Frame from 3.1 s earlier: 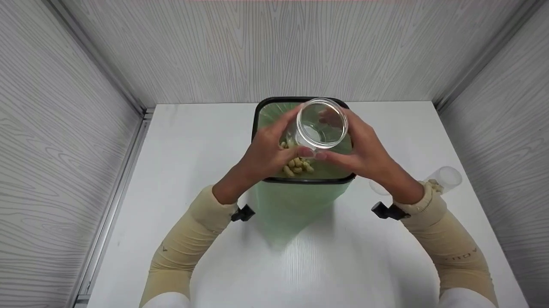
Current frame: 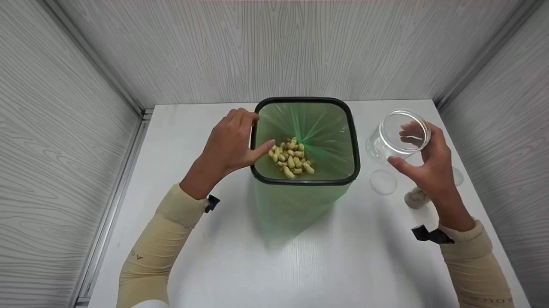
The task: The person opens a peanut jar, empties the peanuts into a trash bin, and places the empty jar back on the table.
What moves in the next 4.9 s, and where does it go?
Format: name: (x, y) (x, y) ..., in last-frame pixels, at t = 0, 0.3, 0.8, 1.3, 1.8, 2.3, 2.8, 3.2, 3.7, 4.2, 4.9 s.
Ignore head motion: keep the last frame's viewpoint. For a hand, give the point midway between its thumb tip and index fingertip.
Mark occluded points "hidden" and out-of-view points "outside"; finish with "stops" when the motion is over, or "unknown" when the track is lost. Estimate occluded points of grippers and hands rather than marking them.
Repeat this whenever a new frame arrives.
empty clear plastic jar: (396, 137) (398, 148) (391, 160) (385, 172) (375, 182) (370, 189) (368, 190) (366, 192) stops
left hand: (261, 127) (257, 127) (251, 129) (248, 129) (246, 129) unknown
right hand: (396, 138) (398, 146) (392, 160) (385, 172) (375, 180) (369, 187) (367, 188) (367, 190) stops

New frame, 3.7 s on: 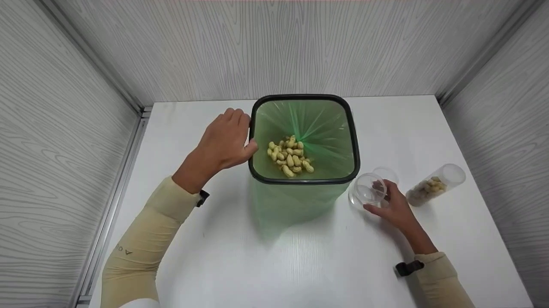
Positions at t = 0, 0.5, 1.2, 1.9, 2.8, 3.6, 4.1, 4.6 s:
right hand: (367, 190) (367, 191) (369, 191) (377, 188) (411, 176) (448, 174) (443, 173) (433, 174)

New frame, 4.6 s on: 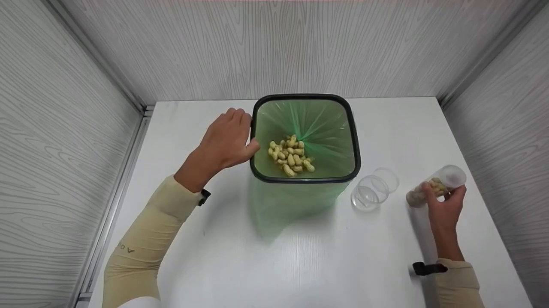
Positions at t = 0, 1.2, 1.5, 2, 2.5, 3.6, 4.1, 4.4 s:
clear jar with peanuts: (436, 187) (437, 187) (438, 187) (436, 185) (435, 179) (430, 163) (426, 159) (422, 154)
round translucent jar lid: (454, 175) (448, 169) (447, 167) (443, 163) (442, 158) (435, 139) (429, 134) (423, 128)
left hand: (245, 129) (245, 129) (245, 129) (245, 129) (245, 129) (247, 128) (248, 125) (256, 122)
right hand: (434, 175) (436, 172) (434, 170) (431, 168) (430, 164) (425, 148) (420, 144) (414, 138)

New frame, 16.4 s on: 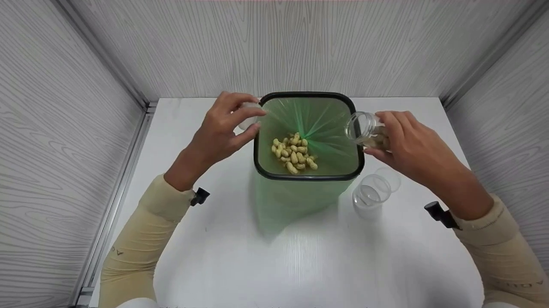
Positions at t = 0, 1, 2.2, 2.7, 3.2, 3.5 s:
round translucent jar lid: (248, 118) (216, 143) (221, 182) hidden hidden hidden
left hand: (259, 115) (226, 135) (227, 175) (227, 177) stops

